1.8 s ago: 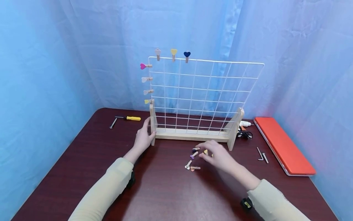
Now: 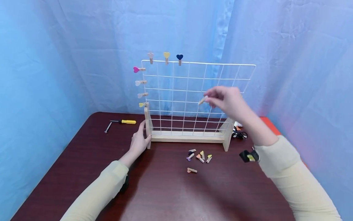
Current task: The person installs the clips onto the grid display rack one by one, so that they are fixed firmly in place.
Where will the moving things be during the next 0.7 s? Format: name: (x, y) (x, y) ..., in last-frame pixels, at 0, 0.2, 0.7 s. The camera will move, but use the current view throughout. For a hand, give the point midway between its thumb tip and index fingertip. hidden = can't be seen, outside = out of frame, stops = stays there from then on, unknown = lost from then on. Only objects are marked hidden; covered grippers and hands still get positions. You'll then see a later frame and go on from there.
white heart clip: (203, 100) (206, 79) (204, 55)
right hand: (207, 99) (211, 77) (205, 51)

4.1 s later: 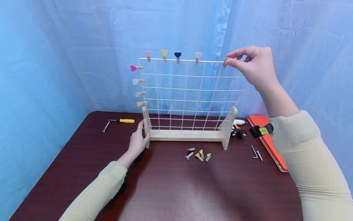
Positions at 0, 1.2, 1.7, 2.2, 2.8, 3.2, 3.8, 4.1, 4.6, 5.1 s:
orange heart clip: (226, 63) (215, 58) stops
purple heart clip: (189, 155) (189, 155) (189, 155) (189, 156) (193, 150) (196, 146) (224, 104) (236, 72) (235, 56) (233, 57)
right hand: (228, 61) (218, 65) (193, 129) (189, 156) (189, 156) (197, 145) (229, 103) (242, 69) (239, 53) (236, 53)

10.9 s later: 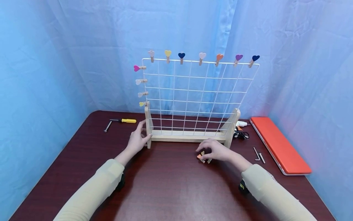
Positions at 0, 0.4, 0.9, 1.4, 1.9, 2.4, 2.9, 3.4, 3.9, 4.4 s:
orange heart clip: (201, 158) (201, 158) (201, 153) (225, 120) (260, 82) (260, 74) stops
right hand: (201, 154) (201, 157) (201, 151) (229, 116) (267, 81) (267, 73) (266, 74) (236, 103) (207, 143) (202, 154)

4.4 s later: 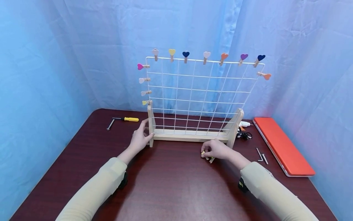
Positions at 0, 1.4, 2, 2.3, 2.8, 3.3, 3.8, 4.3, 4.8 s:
yellow heart clip: (204, 155) (258, 99) (257, 87) stops
yellow heart clip: (212, 160) (212, 160) (212, 160) (212, 160) (212, 160) (212, 160) (212, 160) (211, 158) (217, 144)
right hand: (204, 154) (264, 99) (264, 87) (262, 88) (254, 101) (220, 139) (213, 155) (214, 156) (219, 142)

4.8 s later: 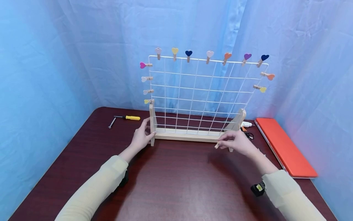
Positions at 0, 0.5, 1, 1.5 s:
yellow heart clip: (218, 144) (239, 123) (260, 106) (256, 100)
right hand: (221, 142) (241, 122) (265, 105) (262, 100)

